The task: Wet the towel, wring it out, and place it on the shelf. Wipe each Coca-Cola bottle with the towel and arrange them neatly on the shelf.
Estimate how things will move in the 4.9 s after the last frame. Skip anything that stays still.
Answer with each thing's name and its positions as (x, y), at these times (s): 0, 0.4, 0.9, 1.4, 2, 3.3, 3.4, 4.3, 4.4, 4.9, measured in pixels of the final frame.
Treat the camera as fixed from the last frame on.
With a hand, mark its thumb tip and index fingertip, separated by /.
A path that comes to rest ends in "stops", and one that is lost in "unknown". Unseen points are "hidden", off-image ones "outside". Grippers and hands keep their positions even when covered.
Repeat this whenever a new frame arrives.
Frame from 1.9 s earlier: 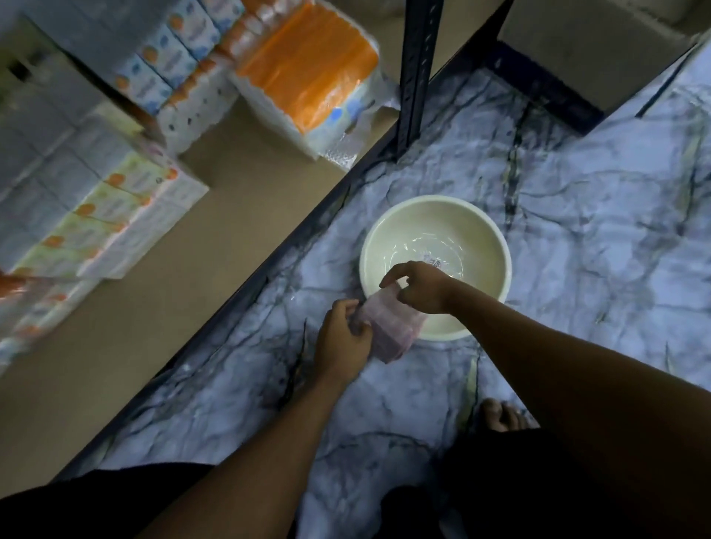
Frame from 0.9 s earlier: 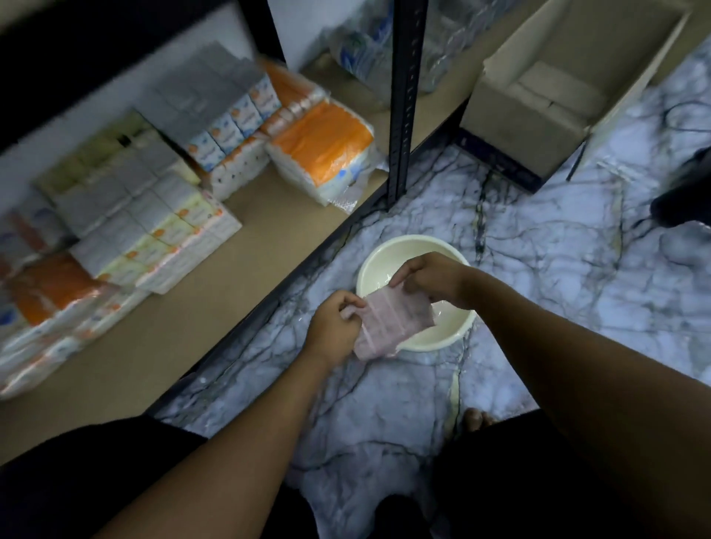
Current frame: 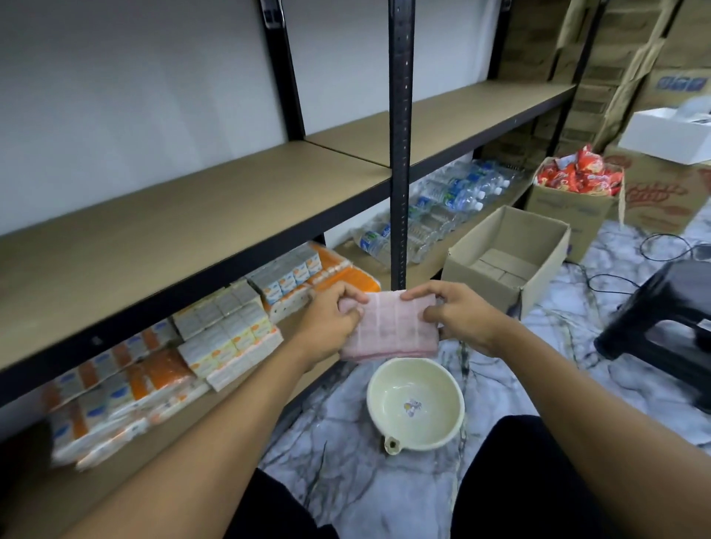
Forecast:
pink folded towel: (390, 325) (416, 261) outside hidden hidden hidden hidden hidden hidden hidden
left hand: (361, 307)/(366, 302) (389, 255)/(397, 239) outside unknown
right hand: (426, 315)/(404, 304) (444, 260)/(429, 247) outside unknown

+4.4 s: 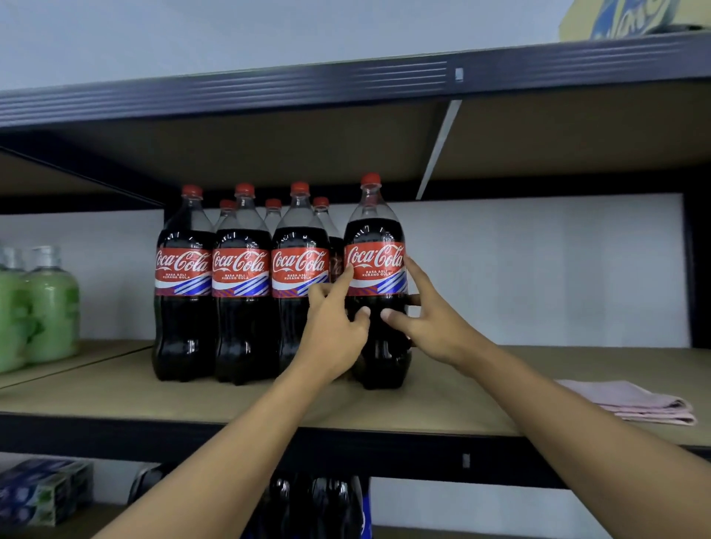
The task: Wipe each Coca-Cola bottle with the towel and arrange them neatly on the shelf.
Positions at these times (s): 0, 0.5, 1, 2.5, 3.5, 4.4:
pink folded towel: (628, 401) (628, 401) (628, 401) (589, 289) (461, 289) (486, 223)
large Coca-Cola bottle: (375, 284) (428, 284) (446, 283) (447, 286) (439, 289) (453, 287)
left hand: (364, 309)/(346, 263) (418, 314)/(389, 254) (442, 319)/(398, 258) (442, 319)/(400, 257) (405, 259)/(385, 218) (422, 238)/(416, 198)
right hand: (383, 312)/(399, 253) (450, 315)/(469, 242) (501, 322)/(488, 305) (528, 213)/(512, 202) (459, 249)/(471, 208) (463, 206)/(462, 152)

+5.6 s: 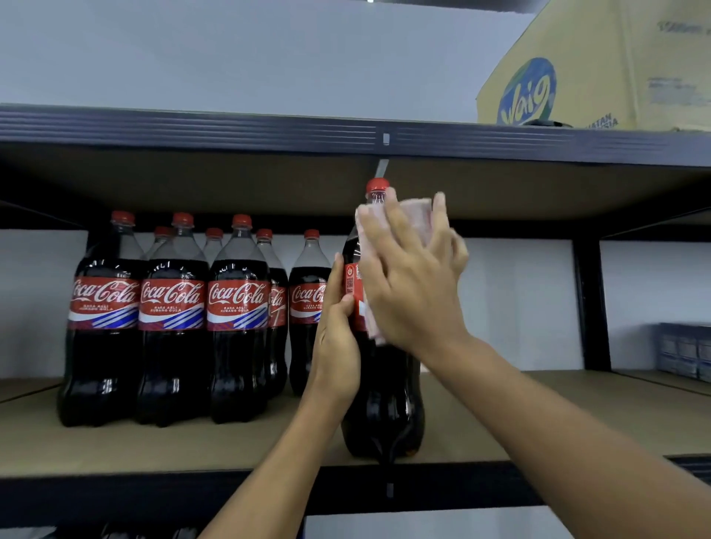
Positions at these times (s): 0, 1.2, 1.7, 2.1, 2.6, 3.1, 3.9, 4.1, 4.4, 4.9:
pink folded towel: (391, 261) (385, 353) (392, 322) (386, 252) (385, 324) (396, 358) (390, 360) (384, 266) (381, 341) (382, 281)
left hand: (345, 293)/(348, 250) (343, 293)/(343, 268) (356, 275)/(336, 253) (347, 284)/(347, 269) (333, 284)/(330, 267) (361, 280)/(355, 267) (347, 277)/(352, 285) (342, 272)/(352, 285) (355, 285)/(348, 281) (353, 278)/(355, 281)
right hand: (373, 249)/(366, 210) (388, 327)/(399, 276) (390, 305)/(398, 254) (390, 218)/(378, 192) (384, 303)/(383, 253) (391, 344)/(407, 285) (378, 347)/(386, 287) (387, 235)/(380, 200) (377, 327)/(383, 271) (385, 255)/(379, 214)

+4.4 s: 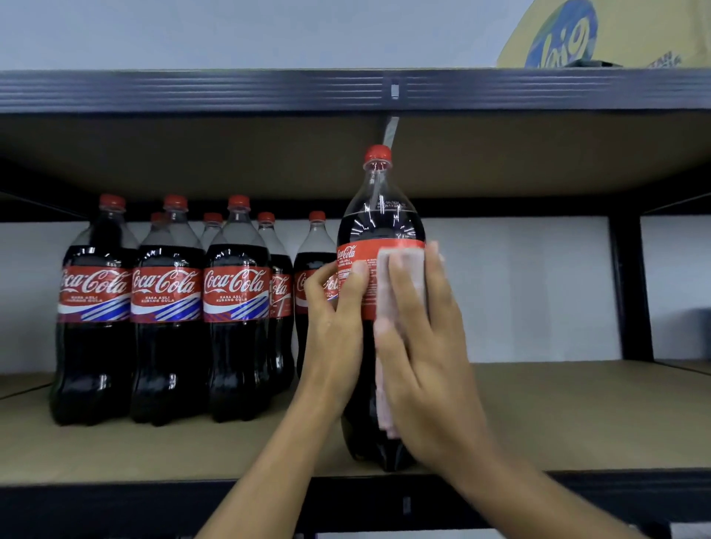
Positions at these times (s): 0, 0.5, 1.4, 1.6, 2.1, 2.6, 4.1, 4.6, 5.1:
pink folded towel: (392, 331) (393, 261) (408, 359) (409, 290) (403, 354) (401, 274) (395, 365) (395, 298) (400, 207)
large Coca-Cola bottle: (380, 311) (382, 310) (386, 309) (390, 310) (385, 309) (391, 310) (378, 308) (380, 310) (393, 299)
left hand: (361, 267)/(354, 263) (358, 258)/(361, 263) (363, 256)/(359, 265) (365, 252)/(365, 267) (355, 250)/(367, 268) (374, 250)/(361, 266) (352, 248)/(366, 268) (341, 256)/(347, 243) (355, 256)/(346, 217)
right hand: (386, 315)/(392, 247) (395, 229)/(387, 181) (399, 342)/(417, 268) (412, 256)/(411, 203) (394, 336)/(413, 265) (398, 245)/(397, 187) (405, 321)/(430, 272) (411, 257)/(419, 214) (407, 177)/(408, 110)

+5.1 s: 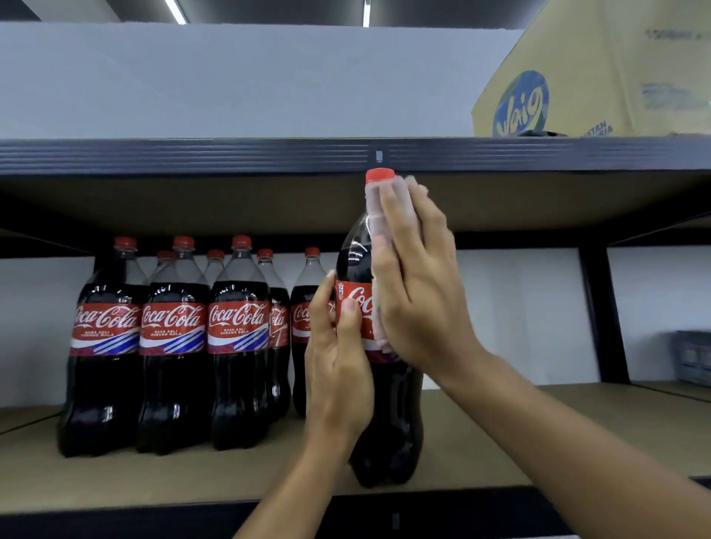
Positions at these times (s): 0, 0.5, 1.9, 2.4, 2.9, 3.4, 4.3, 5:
pink folded towel: (384, 258) (395, 219) (497, 440) (509, 455) stops
large Coca-Cola bottle: (380, 333) (390, 337) (369, 334) (372, 335) (384, 326) (509, 317) (612, 323) (613, 321)
left hand: (348, 298)/(340, 263) (353, 309)/(350, 268) (341, 299)/(337, 283) (372, 340)/(327, 291) (389, 370)/(362, 308) (521, 351)/(491, 297) (633, 358)/(595, 308) (618, 336)/(578, 302)
right hand: (389, 234)/(389, 181) (387, 159)/(365, 155) (457, 379)/(439, 362) (410, 373)/(413, 316) (397, 366)/(414, 290) (530, 349)/(540, 286) (643, 366)/(648, 313) (642, 356)/(649, 317)

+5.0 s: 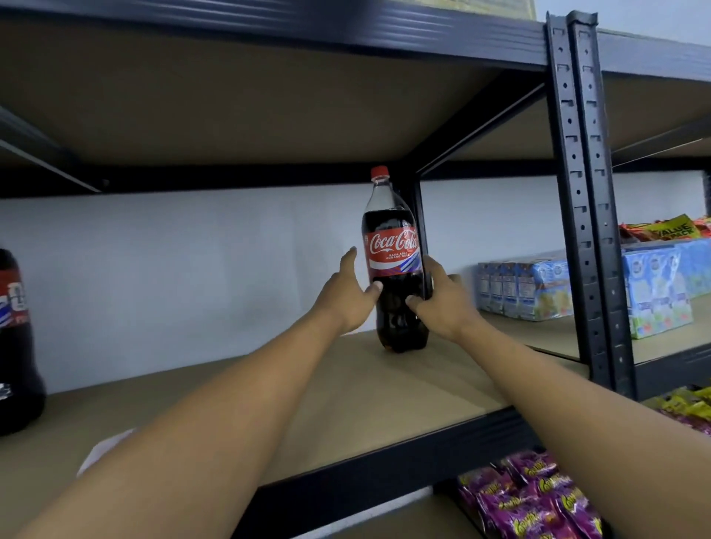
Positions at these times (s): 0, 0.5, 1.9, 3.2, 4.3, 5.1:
pink folded towel: (106, 451) (106, 451) (106, 451) (121, 513) outside outside
large Coca-Cola bottle: (13, 328) (13, 328) (47, 309) (20, 303) (64, 316) (57, 314)
left hand: (381, 280)/(352, 244) (109, 283)/(109, 261) outside outside outside outside
right hand: (409, 298)/(423, 254) (161, 259)/(175, 238) outside (60, 447)/(105, 474) outside outside

